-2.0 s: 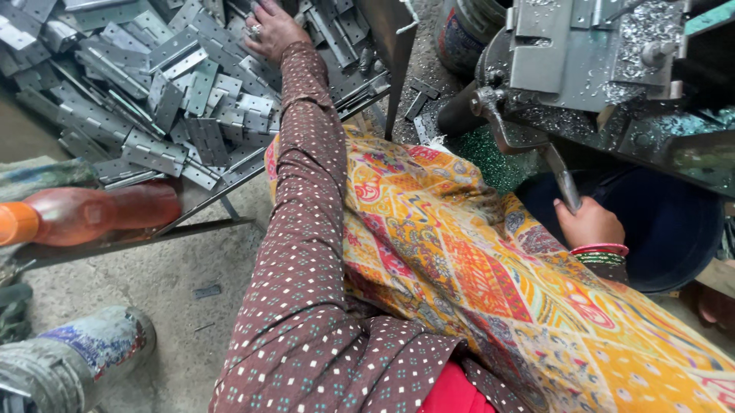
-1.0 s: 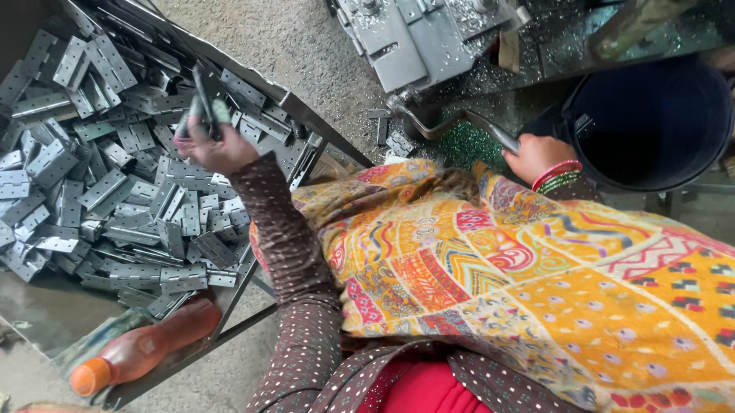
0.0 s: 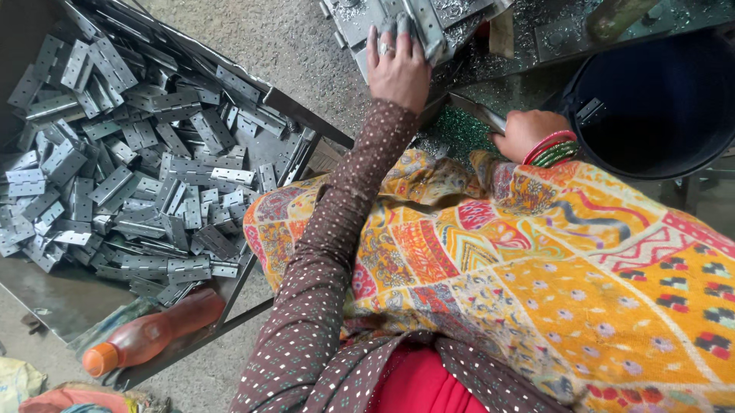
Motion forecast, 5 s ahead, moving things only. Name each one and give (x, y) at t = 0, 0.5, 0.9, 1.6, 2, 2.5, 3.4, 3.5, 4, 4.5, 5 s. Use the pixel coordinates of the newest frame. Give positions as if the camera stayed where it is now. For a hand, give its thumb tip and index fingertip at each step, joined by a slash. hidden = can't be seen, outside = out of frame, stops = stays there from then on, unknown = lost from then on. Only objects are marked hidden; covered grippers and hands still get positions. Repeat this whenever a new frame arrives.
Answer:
bent metal lever handle: (473, 108) (475, 117) (475, 111) (475, 114) (475, 118) (473, 123) (473, 121) (471, 120) (471, 111) stops
steel butt hinge: (418, 21) (420, 18) (418, 19) (411, 19) hidden hidden hidden hidden (437, 47) (394, 25) (423, 26)
left hand: (423, 56)/(412, 34) (425, 47)/(407, 25) (421, 40)/(407, 24) (412, 37)/(403, 22) (411, 33)/(401, 14) (408, 35)/(401, 17) (400, 22)/(398, 8) (401, 21)/(399, 10) (425, 74)/(422, 62) (392, 50)/(377, 23) (430, 57)/(416, 39)
right hand: (494, 138)/(515, 133) (488, 146)/(504, 142) (501, 144)/(520, 139) (498, 146)/(518, 144) (492, 147)/(511, 144) (489, 149)/(506, 147) (487, 145)/(505, 145) (489, 147)/(505, 147) (487, 142)/(511, 141) stops

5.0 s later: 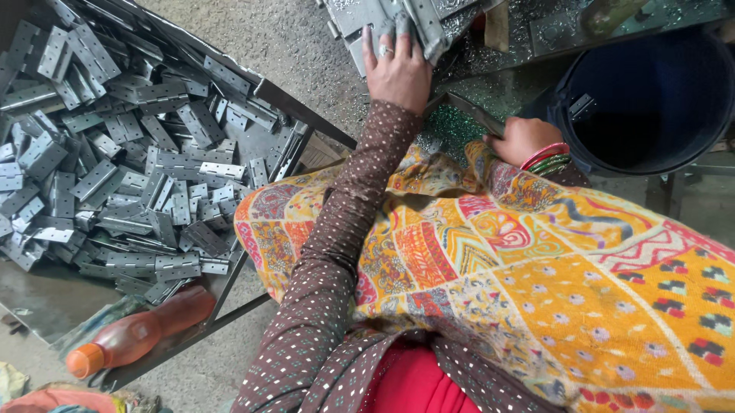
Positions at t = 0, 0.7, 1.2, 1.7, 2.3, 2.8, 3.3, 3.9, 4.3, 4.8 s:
bent metal lever handle: (469, 109) (467, 114) (468, 118) (471, 109) (470, 112) (467, 116) (466, 107) (470, 100) (473, 101) (480, 98)
steel butt hinge: hidden hidden hidden hidden hidden hidden hidden hidden (195, 117) (200, 135)
left hand: (425, 52)/(411, 33) (422, 47)/(408, 25) (415, 31)/(405, 19) (415, 30)/(403, 19) (411, 26)/(402, 17) (399, 21)/(397, 5) (196, 115)/(168, 110) (200, 126)/(176, 123) (210, 136)/(201, 135) (207, 128)/(200, 128)

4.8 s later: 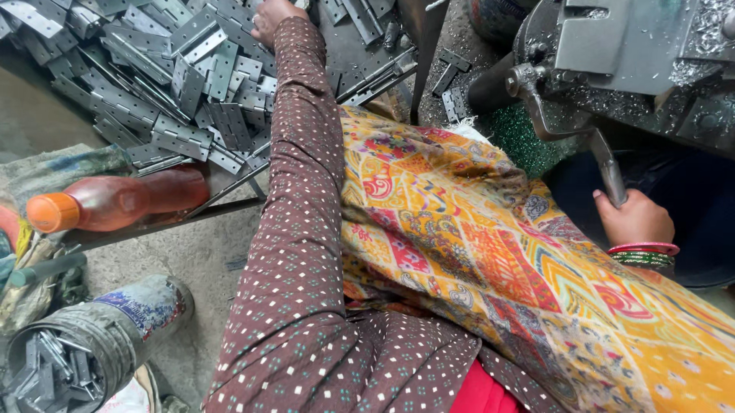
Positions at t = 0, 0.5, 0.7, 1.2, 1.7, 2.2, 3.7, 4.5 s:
bent metal lever handle: (602, 151) (565, 153) (567, 149) (588, 150) (591, 154) (573, 152) (563, 162) (560, 158)
steel butt hinge: (280, 17) (273, 39) (300, 33) (575, 5) (627, 50) (642, 31) (627, 17) hidden
left hand: (291, 13)/(282, 7) (278, 54)/(259, 54) (286, 39)/(267, 40) (543, 42)/(577, 11) (591, 93)/(606, 59) (613, 69)/(620, 29) (612, 34)/(617, 8) (603, 19)/(607, 6)
right hand: (597, 193)/(617, 208) (574, 193)/(591, 201) (577, 192)/(593, 199) (589, 193)/(605, 201) (591, 197)/(605, 203) (575, 192)/(585, 197) (568, 192)/(577, 196) (559, 191)/(570, 196)

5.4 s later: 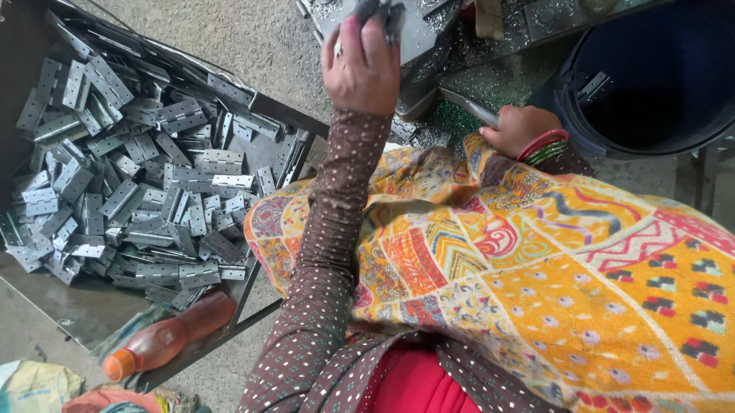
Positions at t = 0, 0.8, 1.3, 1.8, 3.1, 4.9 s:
bent metal lever handle: (463, 103) (464, 102) (466, 106) (469, 101) (467, 102) (474, 89)
steel butt hinge: (385, 14) (408, 20) (406, 16) (402, 13) hidden hidden
left hand: (389, 32)/(374, 19) (414, 47)/(392, 17) (411, 42)/(386, 12) (403, 28)/(391, 3) (395, 29)/(385, 11) unknown
right hand: (484, 132)/(508, 127) (486, 133)/(510, 129) (483, 131)/(502, 128) (497, 132)/(517, 127) (494, 133)/(513, 127) (494, 124)/(523, 119)

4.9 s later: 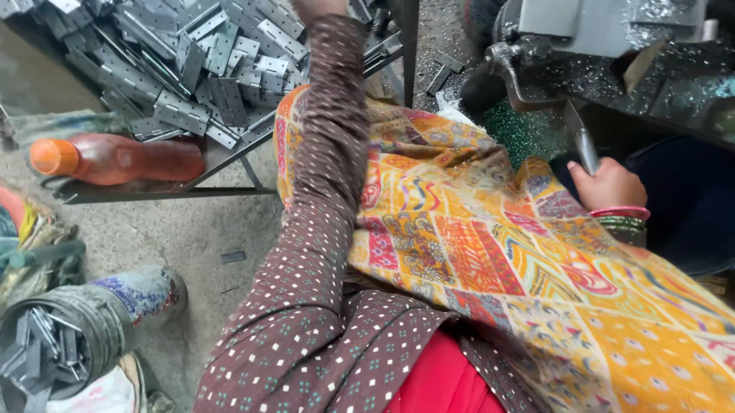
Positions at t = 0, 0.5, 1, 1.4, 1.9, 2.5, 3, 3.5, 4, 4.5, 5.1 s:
bent metal lever handle: (575, 123) (580, 126) (580, 123) (564, 122) (563, 125) (559, 130) (563, 129) (547, 137) (553, 141) (559, 131) (559, 136)
steel butt hinge: hidden hidden hidden outside outside (559, 32) (586, 11) (591, 13) (588, 11) (588, 2) hidden
right hand: (572, 165)/(595, 176) (578, 169)/(598, 182) (579, 163)/(601, 176) (566, 163)/(585, 173) (564, 166)/(579, 174) (561, 170)/(578, 175) (565, 167)/(584, 175) (547, 172)/(560, 178) (554, 177)/(569, 182) (563, 173)/(578, 176) (560, 174)/(575, 181)

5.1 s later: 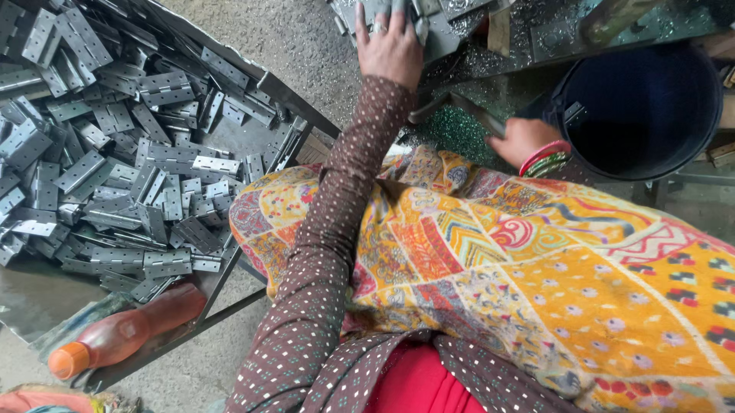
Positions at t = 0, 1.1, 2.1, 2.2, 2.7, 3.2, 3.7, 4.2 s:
steel butt hinge: hidden hidden (396, 2) (380, 2) (416, 18) (420, 4) stops
left hand: (411, 31)/(405, 7) (400, 8)/outside (407, 15)/(400, 6) (396, 22)/(395, 1) (416, 62)/(402, 36) (425, 36)/(406, 8) (420, 33)/(407, 8) (416, 21)/outside

